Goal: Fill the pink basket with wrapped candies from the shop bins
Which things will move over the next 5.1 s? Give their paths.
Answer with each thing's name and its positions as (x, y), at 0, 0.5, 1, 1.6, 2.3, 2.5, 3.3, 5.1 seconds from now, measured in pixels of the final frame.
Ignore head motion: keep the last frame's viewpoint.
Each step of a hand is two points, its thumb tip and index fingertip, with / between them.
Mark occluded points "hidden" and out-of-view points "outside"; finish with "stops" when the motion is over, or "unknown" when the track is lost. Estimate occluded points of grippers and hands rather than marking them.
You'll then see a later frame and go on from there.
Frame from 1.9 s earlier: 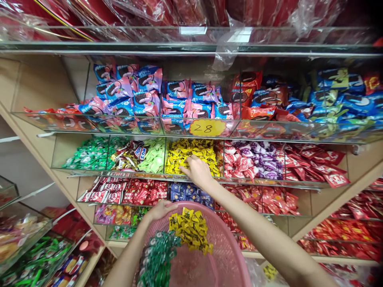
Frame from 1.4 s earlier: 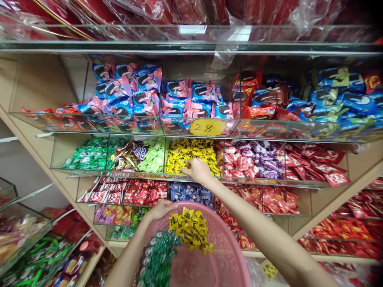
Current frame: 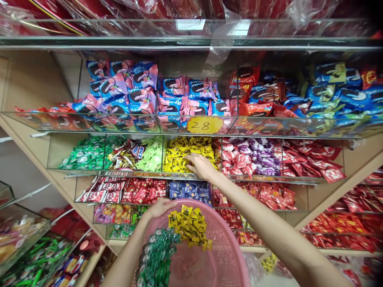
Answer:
yellow wrapped candy: (187, 163) (190, 162) (174, 195) hidden hidden hidden hidden hidden
right hand: (188, 165)/(183, 158) (190, 164)/(187, 162) (181, 195)/(180, 195) (184, 210)/(179, 209) (178, 204)/(180, 203) (182, 178)/(181, 177) (179, 168)/(177, 165) (193, 183)/(189, 180)

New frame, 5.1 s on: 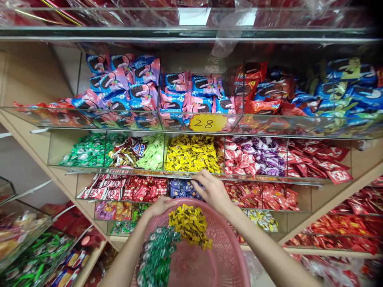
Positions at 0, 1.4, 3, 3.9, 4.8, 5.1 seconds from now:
pink plastic basket: hidden (191, 248) (190, 255) hidden (184, 268) (187, 270)
yellow wrapped candy: hidden hidden (182, 191) (183, 211) hidden hidden
right hand: (194, 183)/(190, 179) (184, 160)/(183, 153) (185, 192)/(181, 190) (188, 211)/(184, 211) unknown

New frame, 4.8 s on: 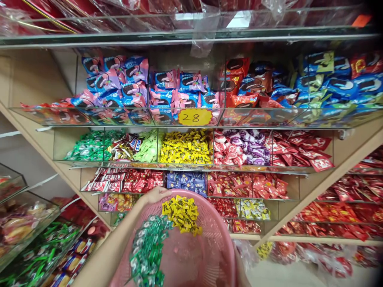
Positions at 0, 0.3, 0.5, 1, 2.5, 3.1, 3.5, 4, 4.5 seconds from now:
pink plastic basket: (177, 247) (178, 247) (199, 250) (234, 264) (315, 262) (319, 263) (306, 251) (310, 248) (299, 243)
left hand: (173, 193)/(168, 200) (171, 192)/(164, 200) (174, 194)/(171, 201) (190, 208)/(191, 213) (270, 194)/(261, 200) (270, 196)/(259, 204) (261, 197)/(251, 205) (264, 195)/(256, 196) (260, 194)/(252, 198)

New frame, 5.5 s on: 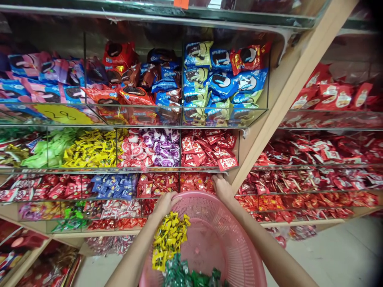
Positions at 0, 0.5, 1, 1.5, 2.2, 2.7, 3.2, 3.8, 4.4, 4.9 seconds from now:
red candy packet: hidden (198, 195) (193, 219) (192, 249) (191, 260) (194, 259) (193, 259) (193, 259) (192, 261) (193, 262)
red candy packet: hidden hidden hidden hidden hidden hidden hidden (195, 206) (192, 244) (189, 244)
right hand: (215, 180)/(212, 179) (205, 191)/(206, 193) (200, 214)/(202, 216) (202, 247)/(194, 243) (198, 252)/(192, 246) (205, 183)/(205, 184) (201, 186)/(203, 184) (198, 210)/(199, 207) (198, 251)/(200, 242) (194, 257)/(198, 242)

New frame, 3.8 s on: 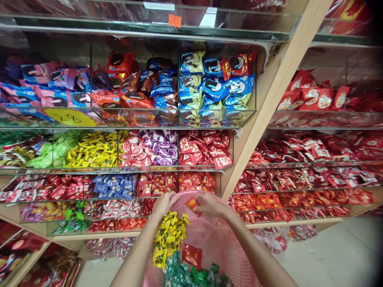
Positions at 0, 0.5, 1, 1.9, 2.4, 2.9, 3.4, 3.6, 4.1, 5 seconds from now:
red candy packet: (193, 204) (191, 241) (187, 240) (185, 251) (184, 258) (183, 253) stops
right hand: (196, 208)/(197, 205) (196, 248)/(198, 239) (193, 253)/(196, 239) unknown

